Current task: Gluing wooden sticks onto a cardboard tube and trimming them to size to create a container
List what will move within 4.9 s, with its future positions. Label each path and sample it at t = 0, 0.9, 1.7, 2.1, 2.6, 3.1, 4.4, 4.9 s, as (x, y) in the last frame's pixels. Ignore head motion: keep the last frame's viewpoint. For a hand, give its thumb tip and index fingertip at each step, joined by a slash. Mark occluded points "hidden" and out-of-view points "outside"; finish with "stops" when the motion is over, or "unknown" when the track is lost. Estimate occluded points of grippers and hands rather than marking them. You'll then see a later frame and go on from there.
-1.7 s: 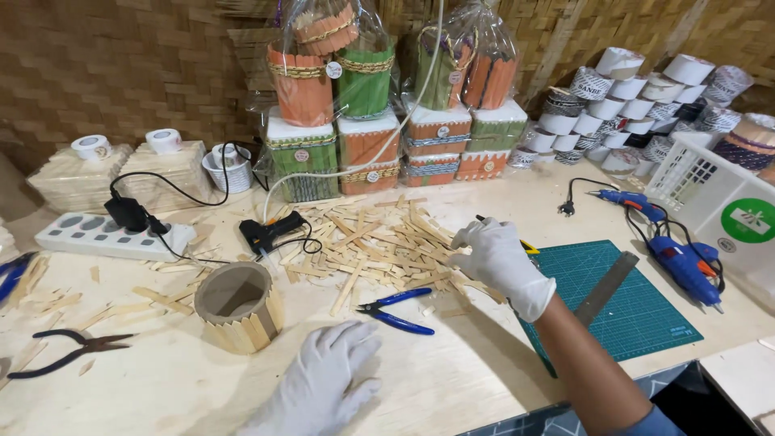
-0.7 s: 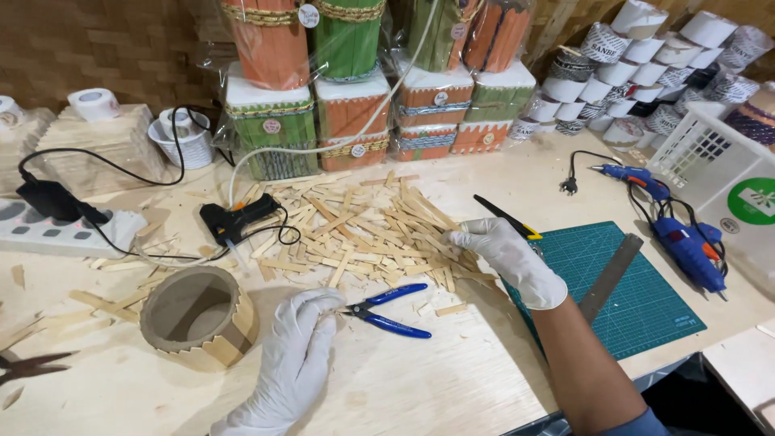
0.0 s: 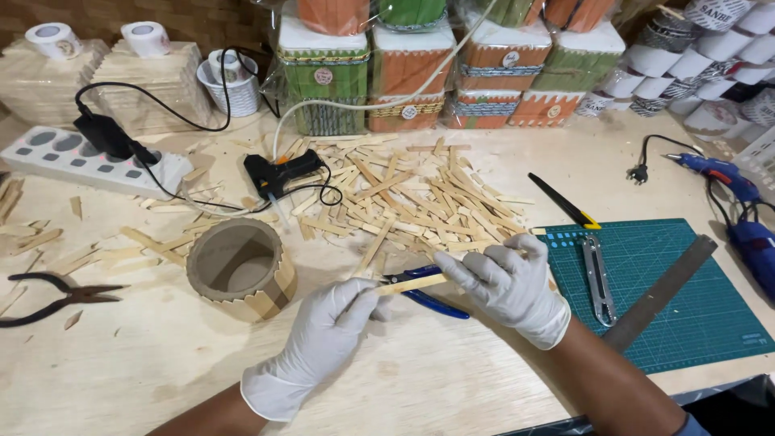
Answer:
light wooden craft stick: (418, 282) (484, 197) hidden hidden hidden hidden hidden hidden
pale wooden craft stick: hidden hidden (480, 164) (486, 159) (466, 175) (474, 170) (383, 279) (382, 262)
left hand: (376, 293)/(387, 302) (350, 273)/(378, 298) (346, 277)/(375, 300) (343, 273)/(376, 302) (342, 273)/(374, 303) (342, 272)/(374, 303) (345, 275)/(362, 287) (348, 272)/(362, 293)
right hand: (471, 261)/(438, 255) (482, 207)/(493, 192) (493, 184)/(496, 193) (503, 178)/(501, 186) (487, 186)/(476, 196) (491, 185)/(486, 188) (455, 209)/(455, 211) (482, 196)/(491, 200)

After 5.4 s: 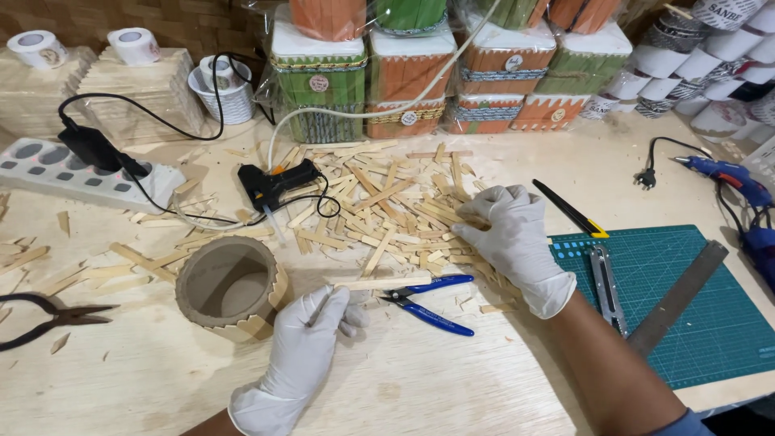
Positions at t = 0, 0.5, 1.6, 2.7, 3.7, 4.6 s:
cardboard tube clad with wooden sticks: (231, 288) (231, 288) (231, 288) (231, 288) (231, 288) (269, 289)
pale wooden craft stick: (381, 283) (383, 283) (364, 259) stops
brownish wooden craft stick: hidden hidden hidden hidden (401, 247) (369, 298)
left hand: (346, 292)/(356, 310) (345, 290)/(358, 311) outside/(375, 422) (423, 435)/(382, 415) (423, 425)/(381, 408) (283, 325)/(272, 298)
right hand: (455, 228)/(462, 213) (457, 218)/(464, 217) (434, 220)/(431, 222) (418, 194)/(429, 202) (432, 265)/(435, 272) (404, 313)/(408, 303)

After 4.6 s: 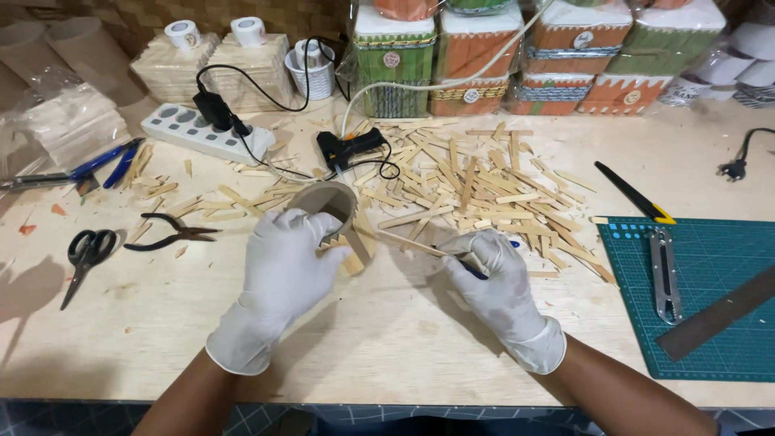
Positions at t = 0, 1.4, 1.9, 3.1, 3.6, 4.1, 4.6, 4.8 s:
cardboard tube clad with wooden sticks: (332, 225) (390, 222) (388, 222) (391, 225) (394, 226) (393, 227) (381, 229) (380, 232)
brownish wooden craft stick: (413, 245) (395, 237) (393, 236) (399, 240) (402, 243) (403, 247) (398, 248) (399, 253)
left hand: (340, 256)/(333, 233) (385, 239)/(380, 217) (383, 239)/(377, 218) (373, 238)/(371, 233) (373, 238)/(372, 236) (374, 240)/(370, 233) (365, 233)/(370, 231) (369, 239)/(369, 232)
right hand: (443, 262)/(447, 253) (430, 251)/(426, 244) (426, 251)/(424, 246) (433, 256)/(437, 244) (433, 263)/(441, 253) (432, 264)/(439, 252) (431, 269)/(437, 265) (432, 276)/(439, 273)

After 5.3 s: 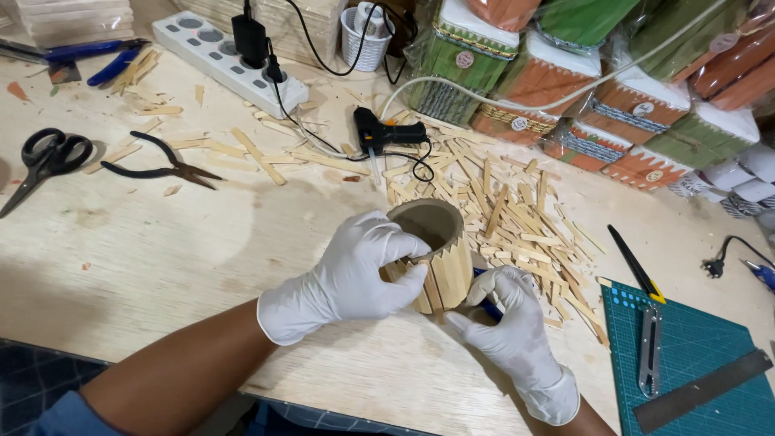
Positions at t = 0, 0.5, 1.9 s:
cardboard tube clad with wooden sticks: (427, 256) (430, 256) (430, 239)
brownish wooden craft stick: (434, 292) (433, 290) (436, 267)
left hand: (424, 263)/(417, 264) (425, 265)/(418, 266) (414, 233)/(410, 235)
right hand: (443, 316)/(477, 306) (439, 317)/(476, 309) (452, 296)/(453, 304)

